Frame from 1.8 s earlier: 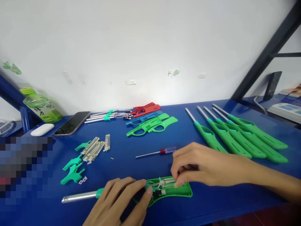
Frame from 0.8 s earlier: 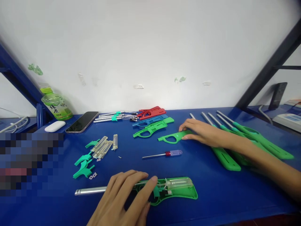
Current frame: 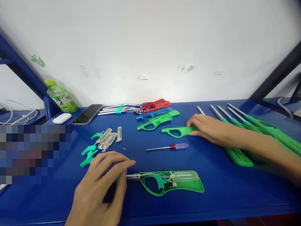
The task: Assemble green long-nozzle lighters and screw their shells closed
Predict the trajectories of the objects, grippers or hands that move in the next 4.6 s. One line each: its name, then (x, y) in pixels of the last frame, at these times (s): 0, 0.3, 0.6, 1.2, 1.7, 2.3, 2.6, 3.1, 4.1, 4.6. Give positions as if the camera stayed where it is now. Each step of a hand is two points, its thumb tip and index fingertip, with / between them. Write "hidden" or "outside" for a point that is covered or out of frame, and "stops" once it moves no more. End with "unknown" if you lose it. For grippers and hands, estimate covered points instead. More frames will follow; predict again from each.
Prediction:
green lighter cover shell: (183, 131) (183, 127) (171, 160) (169, 182) (191, 153) (178, 165) (175, 169) (177, 169) (168, 182) (168, 181)
left hand: (122, 170)/(135, 165) (120, 169)/(134, 160) (129, 178)/(137, 157) (122, 176)/(140, 168) (139, 182)/(150, 168) (141, 181)/(151, 177) (142, 181)/(151, 176) (141, 182)/(151, 175) (132, 179)/(147, 167) (131, 177)/(145, 170)
right hand: (190, 134)/(188, 130) (191, 131)/(186, 126) (187, 164)/(175, 152) (192, 198)/(176, 173) (198, 175)/(192, 155) (193, 179)/(186, 161) (192, 181)/(183, 164) (194, 183)/(186, 167) (187, 190)/(177, 174) (186, 190)/(176, 173)

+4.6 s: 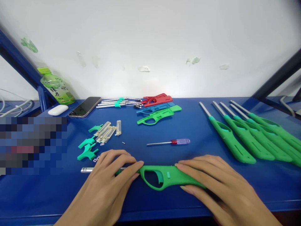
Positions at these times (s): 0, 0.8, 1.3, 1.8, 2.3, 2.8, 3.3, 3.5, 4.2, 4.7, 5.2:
green long-nozzle lighter body: (168, 178) (171, 180) (176, 183) (175, 188) (171, 196) (177, 195) (175, 177) (172, 173) (175, 179) (177, 178) (167, 183)
green lighter cover shell: (169, 176) (171, 179) (176, 180) (175, 185) (172, 193) (178, 192) (175, 181) (172, 177) (176, 181) (179, 177) (168, 181)
left hand: (130, 171)/(145, 164) (121, 173)/(145, 163) (128, 178)/(147, 163) (127, 182)/(145, 166) (122, 191)/(145, 178) (124, 189)/(152, 172) (124, 166)/(137, 160) (130, 170)/(142, 157) (134, 176)/(145, 169) (138, 178)/(149, 163) (142, 181)/(152, 168)
right hand: (187, 185)/(177, 168) (186, 185)/(175, 167) (179, 187)/(166, 167) (183, 193)/(169, 172) (184, 195)/(169, 176) (187, 192)/(171, 172) (175, 182)/(174, 174) (173, 175)/(171, 170) (183, 179)/(173, 171) (180, 179)/(175, 169) (177, 187)/(168, 174)

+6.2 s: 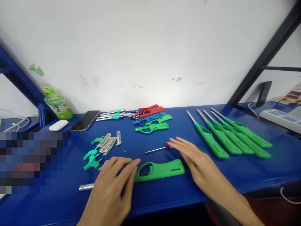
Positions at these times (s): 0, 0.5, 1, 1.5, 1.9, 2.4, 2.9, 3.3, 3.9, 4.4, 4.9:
green long-nozzle lighter body: (158, 171) (164, 170) (164, 170) (164, 170) (164, 170) (164, 170) (164, 170) (164, 170) (162, 169) stops
green lighter cover shell: (158, 170) (165, 169) (165, 169) (165, 169) (165, 169) (165, 169) (165, 169) (165, 169) (163, 168) stops
purple and red handled screwdriver: (166, 148) (173, 148) (187, 141) (242, 109) (196, 123) (198, 122) (198, 125) (203, 136) (210, 145) (197, 145) (196, 139)
tiny silver screw: (124, 151) (125, 151) (139, 148) (163, 143) (163, 144) (165, 145) (166, 146) (178, 154) hidden hidden hidden
left hand: (130, 168)/(138, 158) (121, 148)/(124, 150) (131, 143)/(132, 149) (157, 143)/(161, 143) (161, 145)/(165, 145) (162, 146)/(167, 147) (164, 148)/(169, 149) (172, 155)/(178, 160) (178, 159)/(182, 165) (177, 163)/(181, 159) (177, 160)/(181, 161)
right hand: (182, 155)/(167, 144) (183, 150)/(174, 147) (198, 139)/(192, 136) (267, 99)/(269, 72) (208, 110)/(204, 97) (212, 107)/(207, 95) (212, 111)/(206, 97) (208, 125)/(208, 122) (215, 138)/(209, 140) (196, 136)/(192, 139) (177, 141)/(208, 140)

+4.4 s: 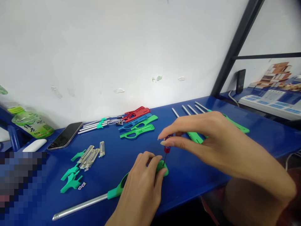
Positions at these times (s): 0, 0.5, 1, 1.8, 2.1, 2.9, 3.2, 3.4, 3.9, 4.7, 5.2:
green long-nozzle lighter body: (140, 179) (139, 179) (137, 181) (136, 183) stops
green lighter cover shell: (140, 178) (139, 178) (137, 180) (136, 181) stops
purple and red handled screwdriver: (167, 149) (167, 143) (159, 154) (162, 153) (160, 156) (161, 155) (162, 154) (162, 155) (163, 153) (160, 157) (161, 152)
left hand: (161, 167)/(164, 162) (160, 164)/(164, 164) (157, 164)/(163, 169) (157, 165)/(165, 167) (158, 166)/(164, 170) (157, 164)/(164, 165) (157, 165)/(164, 165) (156, 165)/(163, 167) (154, 165)/(164, 165) (155, 167)/(165, 167) (156, 167)/(166, 168)
right hand: (163, 141)/(161, 145) (146, 150)/(177, 143) (158, 146)/(155, 150) (159, 141)/(172, 148) (161, 144)/(159, 146) (155, 149)/(171, 153) (157, 145)/(179, 147) (165, 149)/(165, 150) (158, 153)/(165, 144) (154, 148)/(166, 147) (148, 149)/(186, 154)

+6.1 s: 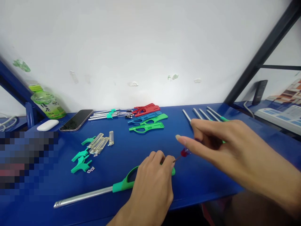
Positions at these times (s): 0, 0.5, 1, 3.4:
green long-nozzle lighter body: (145, 176) (146, 177) (145, 177) (197, 142)
green lighter cover shell: (145, 175) (147, 176) (146, 176) (198, 142)
purple and red handled screwdriver: (184, 153) (178, 151) (179, 148) hidden
left hand: (167, 164)/(175, 168) (165, 167)/(174, 166) (165, 166)/(173, 168) (163, 144)/(165, 136)
right hand: (179, 139)/(213, 151) (174, 145)/(176, 136) (177, 140)/(180, 141) unknown

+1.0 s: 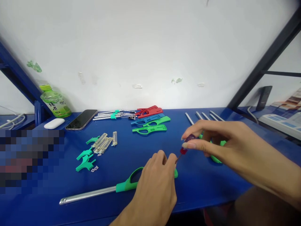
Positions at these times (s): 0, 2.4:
green long-nozzle lighter body: (148, 178) (201, 145)
green lighter cover shell: (149, 176) (201, 145)
left hand: (168, 167)/(175, 170) (165, 146)/(168, 138)

